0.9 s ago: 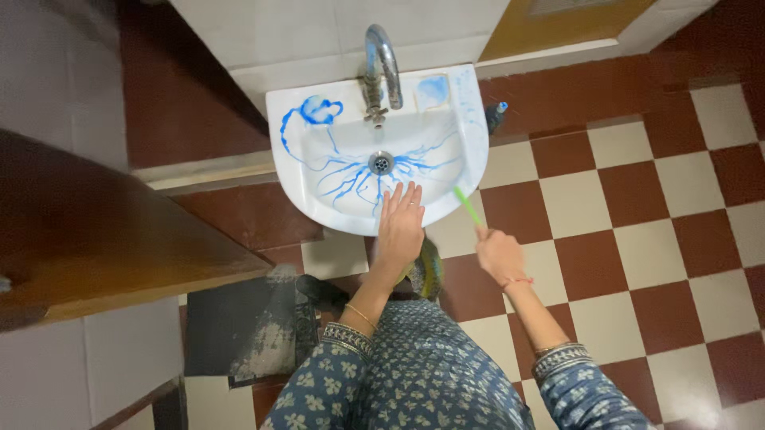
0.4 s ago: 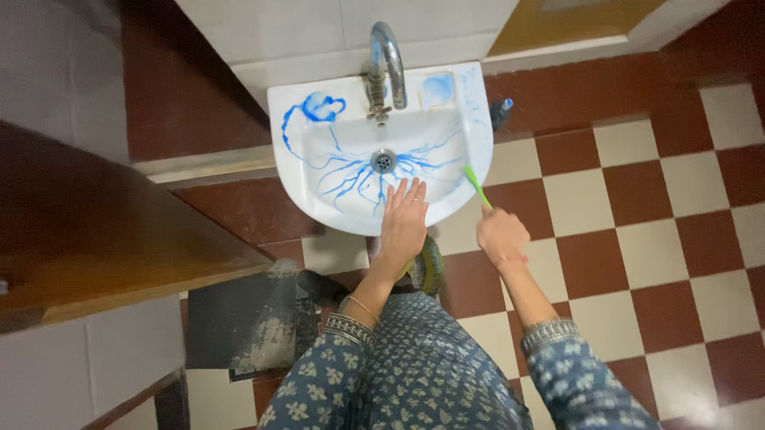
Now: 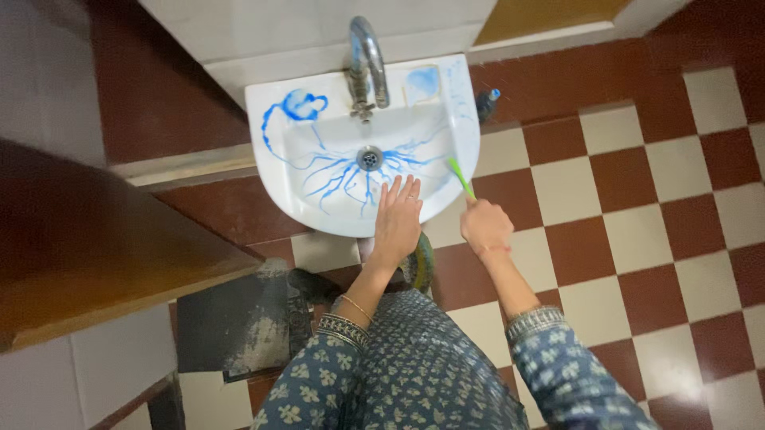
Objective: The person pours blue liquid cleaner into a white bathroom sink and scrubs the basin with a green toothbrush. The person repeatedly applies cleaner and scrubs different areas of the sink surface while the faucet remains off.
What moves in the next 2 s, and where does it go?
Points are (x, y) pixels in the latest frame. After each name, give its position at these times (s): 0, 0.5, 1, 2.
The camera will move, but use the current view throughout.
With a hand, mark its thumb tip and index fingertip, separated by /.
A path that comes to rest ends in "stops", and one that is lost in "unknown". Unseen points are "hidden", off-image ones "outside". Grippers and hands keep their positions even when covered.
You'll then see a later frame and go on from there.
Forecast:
green toothbrush: (461, 179) (464, 191) (469, 212) (387, 240)
left hand: (419, 203)/(416, 180) (418, 200)/(415, 177) (420, 202)/(417, 180) (344, 230)/(339, 203)
right hand: (470, 205)/(474, 216) (472, 214)/(478, 225) (476, 233)/(482, 242) (391, 260)/(394, 273)

